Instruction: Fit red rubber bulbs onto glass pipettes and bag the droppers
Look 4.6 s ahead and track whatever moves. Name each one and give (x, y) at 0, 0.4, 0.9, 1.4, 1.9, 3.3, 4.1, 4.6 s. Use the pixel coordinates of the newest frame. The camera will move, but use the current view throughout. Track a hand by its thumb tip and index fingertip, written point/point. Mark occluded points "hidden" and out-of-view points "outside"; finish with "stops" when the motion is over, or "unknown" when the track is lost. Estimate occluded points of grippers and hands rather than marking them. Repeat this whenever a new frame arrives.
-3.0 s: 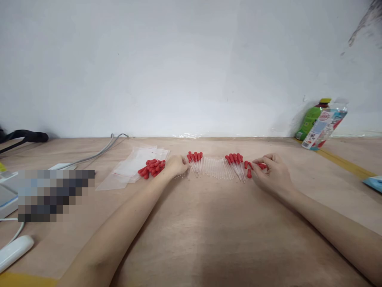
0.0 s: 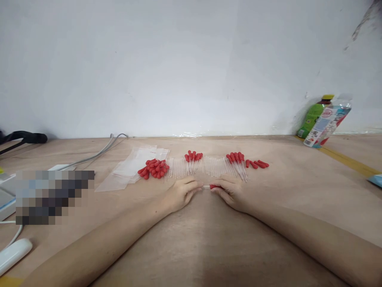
red rubber bulb: (215, 187) (214, 188) (219, 185) (217, 188) (210, 172) (186, 156) stops
clear glass pipette: (204, 187) (204, 187) (205, 187) (204, 188) (198, 177) hidden hidden hidden
red rubber bulb: (253, 165) (253, 165) (253, 165) (253, 165) (253, 165) (254, 166) (250, 160) (216, 187)
clear glass pipette: hidden hidden hidden hidden hidden hidden (205, 175) (201, 187)
left hand: (200, 189)/(205, 187) (201, 190)/(206, 187) (197, 189)/(202, 186) (198, 191)/(203, 188) (191, 181)/(195, 177) (205, 164)/(203, 163) (197, 177)/(194, 178) (201, 190)/(199, 189)
right hand: (215, 189)/(210, 188) (213, 190)/(210, 188) (217, 188)/(215, 187) (213, 191)/(212, 190) (226, 179)/(223, 170) (258, 166)/(259, 167) (251, 165)/(253, 165) (221, 189)/(212, 187)

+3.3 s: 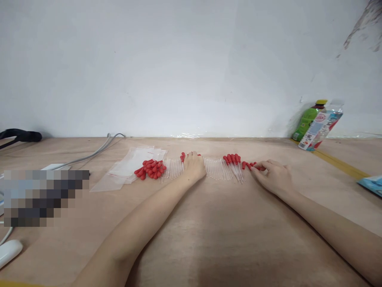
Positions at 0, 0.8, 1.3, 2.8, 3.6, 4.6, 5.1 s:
red rubber bulb: (250, 167) (246, 162) (212, 188) (215, 191) (217, 190) (208, 173) (199, 157)
clear glass pipette: hidden (202, 176) (197, 188) (203, 192) (204, 191) (196, 177) hidden
left hand: (202, 165)/(200, 164) (194, 178)/(191, 179) (197, 191)/(195, 190) (200, 192)/(198, 195) (198, 193)/(201, 191) (190, 181)/(197, 176) (201, 168)/(201, 171)
right hand: (254, 167)/(255, 169) (247, 167)/(249, 167) (217, 190)/(208, 188) (214, 195)/(209, 193) (215, 193)/(213, 191) (235, 171)/(232, 166) (258, 163)/(258, 163)

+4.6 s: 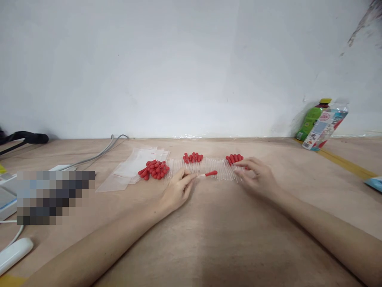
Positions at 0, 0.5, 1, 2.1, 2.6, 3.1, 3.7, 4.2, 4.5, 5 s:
red rubber bulb: (211, 173) (202, 157) stops
red rubber bulb: (247, 165) (247, 165) (247, 165) (255, 159) (215, 178) (212, 182) (214, 186) (214, 186) (215, 189) (213, 190)
clear glass pipette: hidden hidden hidden (208, 158) (196, 178) (200, 183) (203, 187) (201, 186) (203, 189) (202, 190)
left hand: (193, 181)/(200, 177) (204, 168)/(204, 171) (211, 170)/(207, 172) (208, 163)/(205, 168) (188, 184)/(193, 180) (188, 187)/(198, 181) (189, 191)/(201, 185) (189, 190)/(200, 185) (189, 191)/(200, 187) (192, 193)/(203, 188)
right hand: (238, 171)/(236, 166) (261, 163)/(261, 164) (256, 164)/(256, 165) (252, 162)/(255, 153) (217, 181)/(217, 176) (215, 184)/(207, 180) (214, 188)/(208, 187) (214, 190)/(210, 186) (214, 191)/(211, 190) (211, 193)/(209, 191)

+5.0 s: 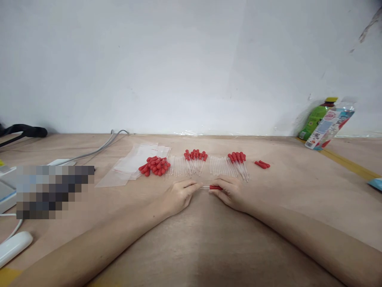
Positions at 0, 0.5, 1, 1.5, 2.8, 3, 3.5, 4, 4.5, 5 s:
red rubber bulb: (215, 187) (201, 158) hidden hidden hidden hidden hidden hidden hidden hidden
clear glass pipette: (204, 187) (195, 165) hidden hidden hidden hidden hidden hidden hidden hidden
red rubber bulb: (260, 165) (260, 165) (260, 165) (261, 163) (219, 176) (219, 178) (220, 183) (220, 184) (218, 186) (225, 170)
clear glass pipette: hidden hidden hidden hidden (205, 178) (206, 179) (208, 183) (208, 184) (208, 186) (210, 178)
left hand: (194, 190)/(204, 185) (192, 169)/(196, 165) (202, 164)/(205, 163) (213, 162)/(206, 162) (193, 182)/(202, 177) (193, 183)/(203, 178) (194, 186)/(208, 181) (199, 188)/(209, 183) (199, 188)/(210, 185) (203, 190)/(209, 177)
right hand: (213, 190)/(210, 188) (243, 171)/(240, 165) (262, 163)/(261, 160) (261, 163)/(263, 164) (221, 180)/(213, 176) (221, 182)/(213, 178) (218, 185)/(214, 183) (218, 187)/(213, 184) (215, 190)/(211, 186) (221, 172)/(218, 165)

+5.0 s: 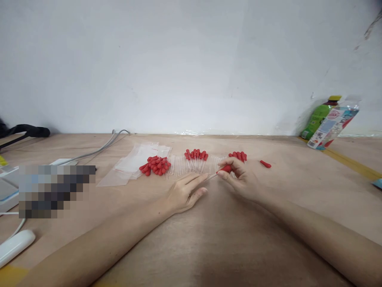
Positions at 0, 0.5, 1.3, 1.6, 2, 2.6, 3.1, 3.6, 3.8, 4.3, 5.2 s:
red rubber bulb: (225, 170) (260, 151) (252, 160) stops
clear glass pipette: (209, 178) (260, 169) (256, 172) stops
red rubber bulb: (266, 164) (266, 164) (263, 162) (268, 156) (224, 173) (217, 182) (217, 186) (218, 185) (217, 188) (215, 188) (246, 149)
clear glass pipette: hidden hidden hidden (211, 164) (203, 179) (205, 183) (206, 187) (205, 184) (205, 187) (205, 188) (248, 165)
left hand: (204, 190)/(209, 177) (209, 164)/(206, 163) (211, 159)/(206, 160) (204, 167)/(203, 169) (191, 182)/(200, 178) (194, 186)/(203, 181) (193, 188)/(205, 184) (198, 188)/(203, 183) (199, 189)/(203, 185) (201, 191)/(206, 188) (199, 189)/(203, 184)
right hand: (221, 171)/(218, 165) (257, 153)/(254, 151) (259, 163)/(266, 165) (262, 157)/(263, 157) (226, 176)/(221, 173) (216, 185)/(211, 183) (217, 189)/(212, 188) (216, 188)/(213, 186) (215, 190)/(213, 188) (212, 191)/(210, 188) (246, 153)/(243, 148)

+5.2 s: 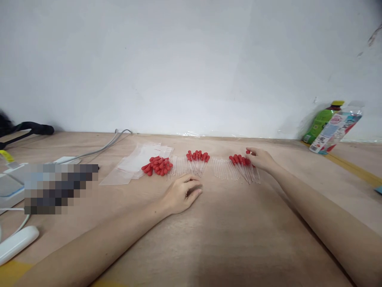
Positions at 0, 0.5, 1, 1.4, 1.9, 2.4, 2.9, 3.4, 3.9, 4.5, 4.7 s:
red rubber bulb: hidden hidden hidden hidden hidden (192, 175) (198, 191) (199, 183) (199, 184) (201, 188) (201, 188)
clear glass pipette: hidden hidden hidden (227, 164) (218, 176) (219, 175) (217, 181) (213, 183) (211, 186) stops
left hand: (201, 191)/(205, 186) (200, 191)/(204, 188) (199, 191)/(202, 190) (191, 179)/(191, 177) (174, 164)/(168, 165) (186, 177)/(187, 176) (201, 192)/(202, 192) (200, 184)/(203, 184) (202, 185)/(205, 186) (203, 190)/(206, 190) (204, 190)/(205, 190)
right hand: (248, 156)/(245, 150) (237, 165)/(238, 169) (233, 167)/(235, 174) (230, 165)/(234, 171) (225, 180)/(229, 184) (229, 181)/(224, 177) (226, 184)/(219, 181) (221, 187)/(216, 185) (219, 190)/(215, 190) stops

